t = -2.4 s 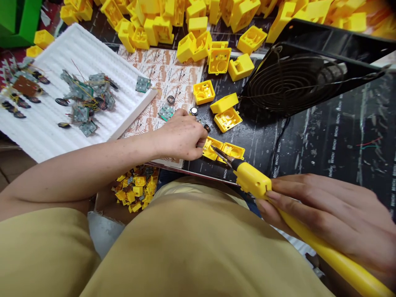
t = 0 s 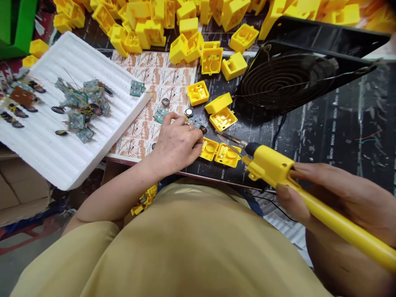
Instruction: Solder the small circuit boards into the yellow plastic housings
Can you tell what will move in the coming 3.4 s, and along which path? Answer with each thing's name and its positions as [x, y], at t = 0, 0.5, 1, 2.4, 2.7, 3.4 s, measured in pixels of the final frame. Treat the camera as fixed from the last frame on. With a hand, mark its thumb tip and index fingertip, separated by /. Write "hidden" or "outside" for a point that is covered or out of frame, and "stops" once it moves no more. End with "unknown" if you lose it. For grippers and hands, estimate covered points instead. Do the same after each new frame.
yellow plastic housing: [208, 149] [208, 150] [205, 149] [181, 124] [180, 123] hidden
yellow plastic housing: [228, 155] [228, 155] [228, 155] [212, 151] stops
left hand: [198, 140]/[194, 144] [200, 139]/[194, 141] [183, 127]/[194, 126] [199, 144]/[196, 145] [201, 142]/[198, 144] [202, 142]/[198, 144]

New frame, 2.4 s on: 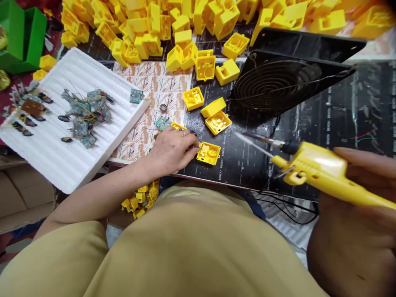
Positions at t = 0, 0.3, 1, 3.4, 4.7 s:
yellow soldering gun: hidden hidden [261, 179] hidden [244, 103]
yellow plastic housing: [178, 128] [177, 127] hidden [192, 152] [192, 152]
yellow plastic housing: [218, 123] [218, 123] [218, 123] [218, 123] [222, 133]
yellow plastic housing: [193, 99] [193, 99] [193, 99] [193, 99] [205, 133]
left hand: [196, 147]/[193, 147] [198, 145]/[195, 147] [199, 145]/[195, 147] [208, 136]/[206, 127] [202, 129]/[205, 127]

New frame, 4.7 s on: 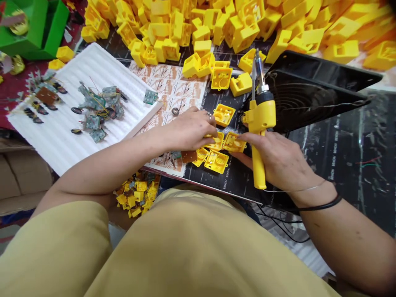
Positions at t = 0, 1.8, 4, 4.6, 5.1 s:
yellow soldering gun: [260, 116] [267, 163] hidden [299, 151] [261, 171]
left hand: [214, 136]/[216, 134] [200, 135]/[202, 136] unknown
right hand: [236, 150]/[239, 139] [271, 180]/[287, 157] unknown

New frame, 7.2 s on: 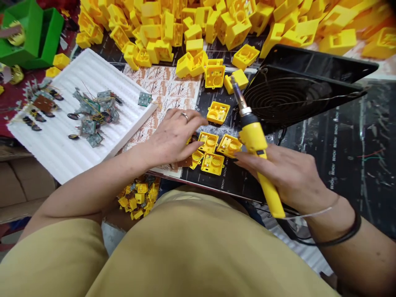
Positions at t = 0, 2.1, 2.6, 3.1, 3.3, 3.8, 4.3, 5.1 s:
yellow soldering gun: [254, 138] [268, 173] [255, 173] [253, 173] [253, 173] [288, 162] [282, 163] [274, 164]
yellow plastic housing: [230, 146] [216, 145] stops
left hand: [200, 142]/[203, 131] [206, 142]/[201, 145] [206, 141]/[203, 144] [207, 140]/[203, 145] [206, 140]/[202, 145] [205, 139]/[203, 144] [210, 133]/[207, 137] [209, 131]/[206, 138]
right hand: [246, 165]/[238, 158] [280, 183]/[288, 172] [261, 191]/[270, 195] unknown

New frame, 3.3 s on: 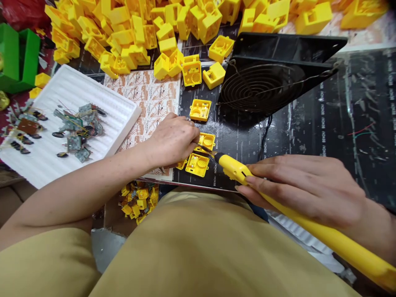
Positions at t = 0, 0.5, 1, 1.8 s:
yellow soldering gun: [235, 169] [268, 154] [263, 155] [254, 158]
left hand: [192, 140]/[190, 145] [190, 139]/[190, 145] [194, 133]/[193, 137] [193, 131]/[193, 137]
right hand: [243, 187]/[251, 188] [271, 176]/[286, 148] unknown

